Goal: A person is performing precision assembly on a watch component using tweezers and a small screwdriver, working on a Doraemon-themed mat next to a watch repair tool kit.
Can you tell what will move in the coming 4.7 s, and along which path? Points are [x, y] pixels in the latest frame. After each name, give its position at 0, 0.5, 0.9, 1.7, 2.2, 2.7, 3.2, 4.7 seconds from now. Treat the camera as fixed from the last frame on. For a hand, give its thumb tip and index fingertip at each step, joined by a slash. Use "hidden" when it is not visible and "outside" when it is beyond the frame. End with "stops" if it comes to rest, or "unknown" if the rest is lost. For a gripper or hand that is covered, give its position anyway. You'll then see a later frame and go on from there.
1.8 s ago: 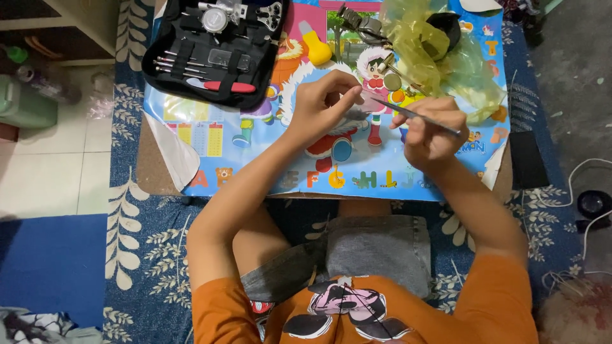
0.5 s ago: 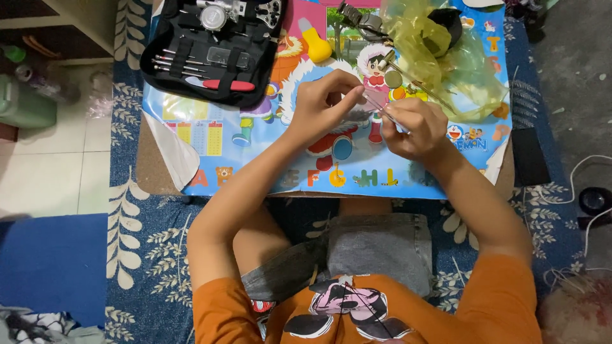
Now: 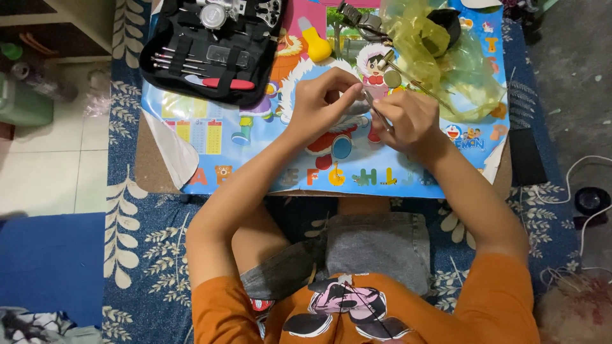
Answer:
metal tweezers: [377, 109] [367, 102] [369, 102] [366, 100] hidden hidden hidden [358, 116]
small clear plastic pouch: [369, 97] [361, 98] [365, 97] [370, 97] [366, 91] [362, 77] [350, 71] [359, 78]
left hand: [358, 84]/[361, 84] [356, 82]/[357, 82] [356, 80]/[358, 81] [359, 86]/[360, 87] [356, 83]/[355, 81] [350, 74]/[347, 70] [345, 67]/[343, 62] [350, 77]/[350, 73]
right hand: [369, 109]/[377, 102] [357, 106]/[369, 96] [367, 116]/[378, 112] [367, 110]/[375, 104] [404, 81]/[406, 71] [371, 95]/[375, 95] [358, 127]/[353, 122] [366, 126]/[367, 138]

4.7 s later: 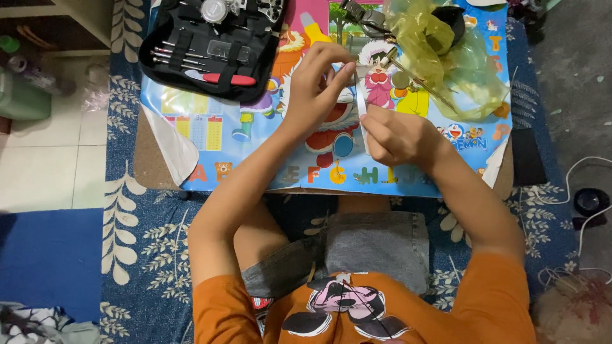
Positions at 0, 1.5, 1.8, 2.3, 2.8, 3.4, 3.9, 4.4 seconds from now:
metal tweezers: [361, 111] [370, 106] [371, 90] [370, 97] [365, 98] [358, 101] stops
small clear plastic pouch: [361, 72] [373, 91] [365, 100] [370, 96] [374, 95] [364, 82] [353, 69] [342, 61]
left hand: [353, 71]/[352, 67] [364, 85]/[363, 86] [365, 85]/[369, 86] [365, 88]/[362, 88] [366, 87]/[363, 86] [358, 72]/[357, 73] [349, 65]/[345, 62] [336, 55]/[335, 50]
right hand: [367, 121]/[369, 133] [374, 121]/[381, 130] [371, 104]/[370, 108] [376, 93]/[376, 90] [375, 112]/[384, 110] outside outside/[403, 334] outside/[422, 322]

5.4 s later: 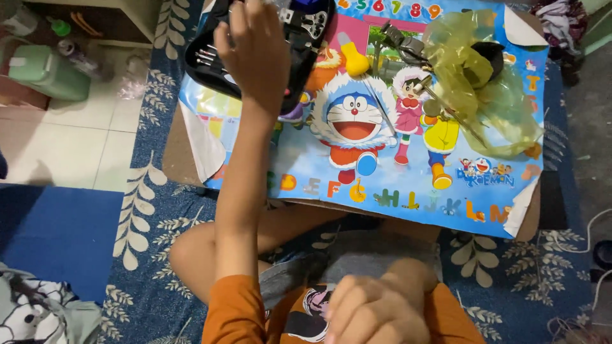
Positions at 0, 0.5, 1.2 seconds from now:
small clear plastic pouch: [304, 39] [269, 15] [241, 48]
left hand: [264, 6]/[261, 1] [284, 33]/[286, 5] [375, 96]/[383, 67]
right hand: outside [460, 343]/outside [391, 118]/[397, 109]

